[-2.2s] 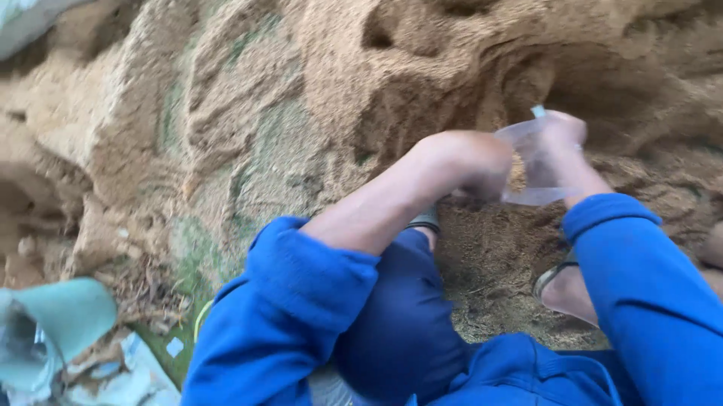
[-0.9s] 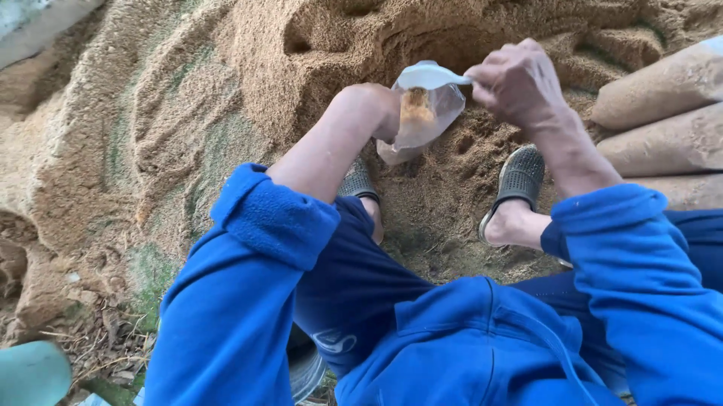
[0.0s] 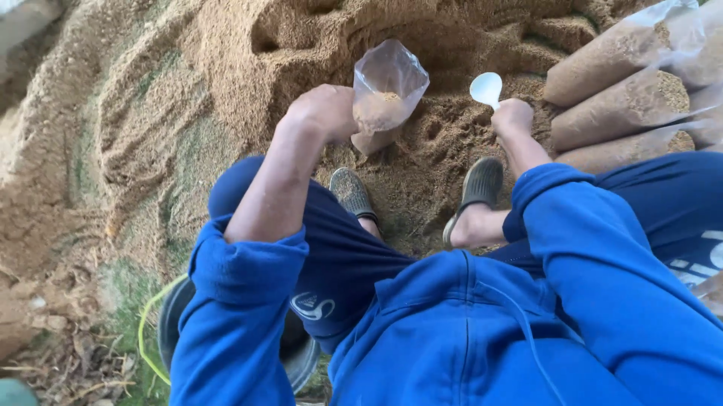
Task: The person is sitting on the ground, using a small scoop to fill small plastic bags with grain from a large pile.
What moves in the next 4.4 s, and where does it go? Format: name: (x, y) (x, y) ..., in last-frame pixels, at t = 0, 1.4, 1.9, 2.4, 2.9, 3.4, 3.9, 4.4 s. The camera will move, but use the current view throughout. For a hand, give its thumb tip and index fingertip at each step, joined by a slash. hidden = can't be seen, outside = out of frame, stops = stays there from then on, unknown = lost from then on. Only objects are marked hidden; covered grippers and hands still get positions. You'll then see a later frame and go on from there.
clear plastic bag with grain: (386, 95) (391, 86) (390, 88) (387, 80) (394, 80) (393, 84) (390, 84) (394, 93)
small pale blue plastic scoop: (488, 91) (408, 60) (413, 38) (474, 1) (505, 52) (413, 71) (423, 28) (402, 55)
left hand: (354, 131)/(344, 116) (353, 100)/(360, 111) (361, 114)/(352, 113) (358, 105)/(356, 115) (366, 112)/(365, 115) (363, 116)/(365, 123) (358, 112)/(350, 115) (365, 110)/(358, 115)
right hand: (494, 120)/(494, 114) (429, 79)/(427, 63) (460, 48)/(446, 38) (501, 36)/(494, 29) (502, 76)/(504, 66) (417, 81)/(417, 70) (452, 42)/(445, 33) (451, 57)/(449, 59)

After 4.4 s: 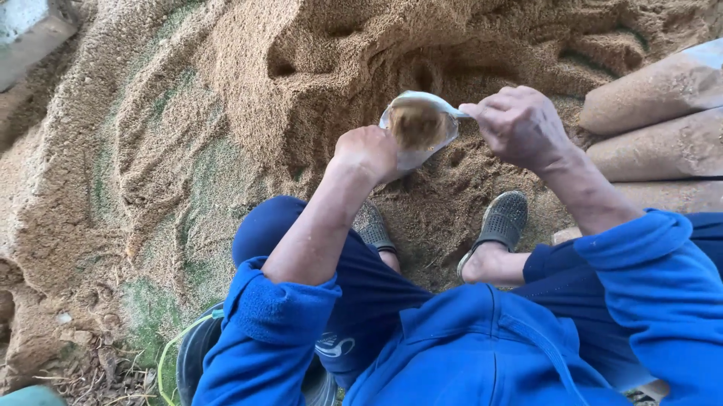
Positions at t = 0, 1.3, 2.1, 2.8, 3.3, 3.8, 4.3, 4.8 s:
clear plastic bag with grain: (418, 140) (416, 125) (414, 132) (408, 128) (417, 120) (411, 122) (415, 124) (415, 132)
small pale blue plastic scoop: (429, 104) (423, 89) (460, 73) (495, 64) (495, 59) (424, 87) (428, 66) (441, 84)
left hand: (388, 157)/(380, 158) (381, 157)/(380, 164) (369, 156)/(368, 156) (376, 151)/(375, 155) (384, 155)/(382, 152) (377, 154)/(377, 159) (378, 142)/(378, 148) (386, 147)/(378, 146)
right hand: (481, 110)/(478, 110) (435, 106)/(435, 92) (506, 90)/(491, 78) (515, 92)/(511, 79) (502, 84)/(500, 74) (429, 96)/(428, 85) (458, 84)/(454, 70) (488, 95)/(477, 88)

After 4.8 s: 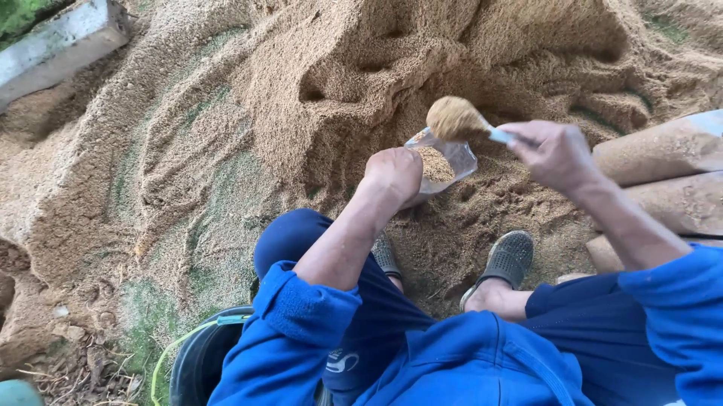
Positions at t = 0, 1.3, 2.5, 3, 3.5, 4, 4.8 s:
clear plastic bag with grain: (438, 165) (439, 161) (442, 163) (433, 153) (438, 149) (440, 158) (434, 172)
small pale blue plastic scoop: (469, 124) (442, 146) (460, 130) (519, 111) (478, 106) (452, 109) (464, 132)
left hand: (409, 174)/(401, 173) (407, 155)/(409, 163) (407, 167)/(402, 171) (410, 172)/(407, 173) (413, 164)/(412, 160) (401, 163)/(401, 169) (402, 165)/(397, 167)
right hand: (511, 140)/(501, 132) (469, 138)/(472, 147) (502, 125)/(497, 125) (533, 138)/(533, 135) (488, 119)/(483, 112) (469, 121)/(467, 117) (510, 139)/(496, 133)

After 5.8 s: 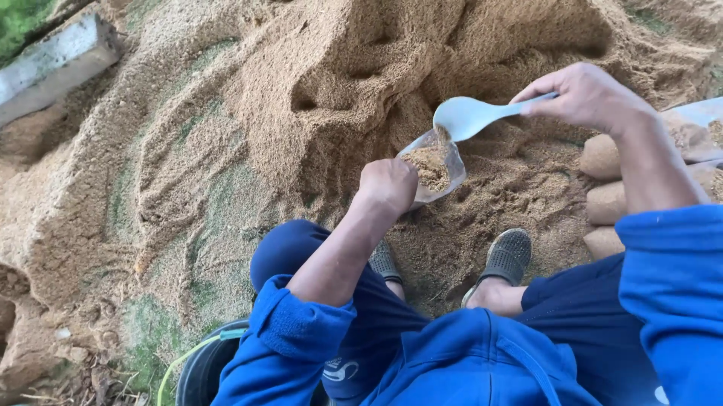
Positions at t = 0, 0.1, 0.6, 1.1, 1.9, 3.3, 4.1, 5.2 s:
small pale blue plastic scoop: (474, 115) (482, 107) (459, 127) (428, 125) (465, 114) (435, 145) (472, 92) (422, 124)
left hand: (404, 184)/(398, 187) (409, 191)/(395, 191) (399, 188)/(399, 197) (392, 182)/(392, 189) (408, 167)/(401, 172) (403, 167)/(402, 174) (398, 182)/(390, 188) (393, 173)/(395, 182)
right hand: (527, 112)/(517, 106) (529, 109)/(521, 103) (468, 146)/(467, 139) (444, 135)/(444, 130) (513, 124)/(501, 113) (477, 146)/(474, 156) (512, 103)/(508, 94) (443, 138)/(441, 131)

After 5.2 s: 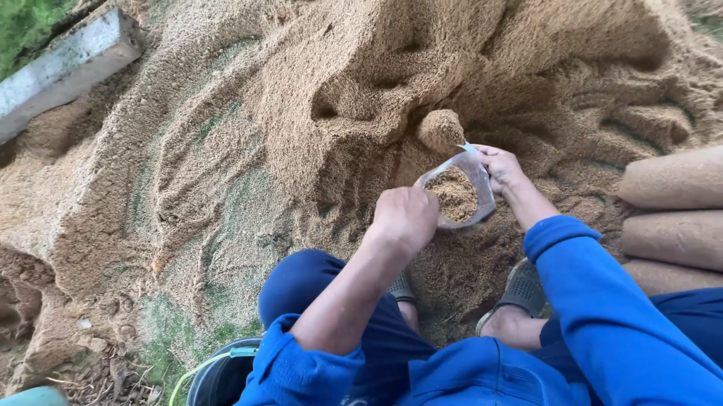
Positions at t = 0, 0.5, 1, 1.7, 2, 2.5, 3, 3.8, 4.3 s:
clear plastic bag with grain: (456, 192) (460, 189) (458, 193) (451, 198) (445, 177) (448, 191) (434, 200) (446, 192) (449, 190)
small pale blue plastic scoop: (452, 136) (511, 124) (476, 176) (456, 190) (448, 183) (450, 190) (515, 133) (460, 151) (494, 129)
left hand: (418, 205)/(419, 212) (429, 193)/(426, 196) (424, 196)/(419, 198) (415, 199)/(415, 201) (410, 192)/(410, 195) (412, 180)/(410, 185) (396, 195)/(392, 201) (401, 191)/(402, 199) (409, 175)/(408, 181)
right hand: (473, 154)/(472, 144) (551, 146)/(546, 132) (524, 196)/(515, 191) (497, 201)/(494, 205) (477, 199)/(475, 199) (484, 194)/(487, 196) (552, 154)/(549, 142) (478, 165)/(476, 155) (537, 150)/(532, 137)

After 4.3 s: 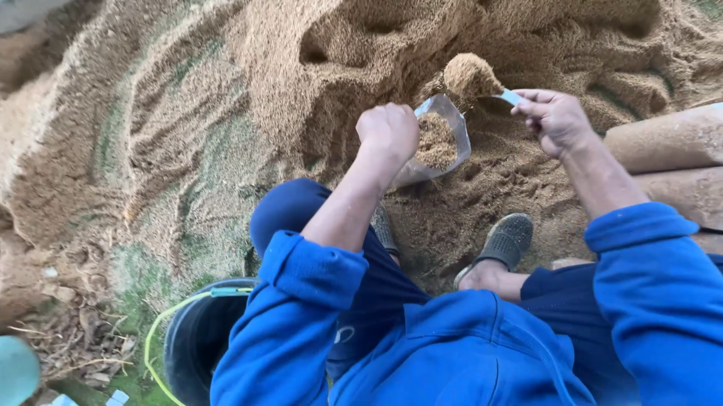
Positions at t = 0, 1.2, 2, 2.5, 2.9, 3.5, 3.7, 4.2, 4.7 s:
clear plastic bag with grain: (436, 141) (437, 140) (440, 146) (439, 147) (438, 149) (440, 150) (444, 162) (449, 156) (441, 162)
small pale blue plastic scoop: (482, 82) (446, 136) (462, 120) (471, 108) (457, 101) (448, 106) (452, 114) (455, 111) (440, 120)
left hand: (397, 124)/(396, 132) (405, 118)/(403, 123) (406, 119)/(403, 129) (405, 124)/(402, 134) (406, 129)/(404, 136) (408, 146)/(403, 150) (410, 152)/(405, 156) (412, 157)/(406, 157) (408, 159)/(399, 161)
right hand: (521, 102)/(517, 92) (483, 142)/(486, 151) (508, 120)/(511, 129) (520, 123)/(524, 125) (473, 136)/(481, 146) (472, 142)/(476, 152) (480, 145)/(480, 155) (481, 145)/(481, 151) (469, 142)/(469, 152)

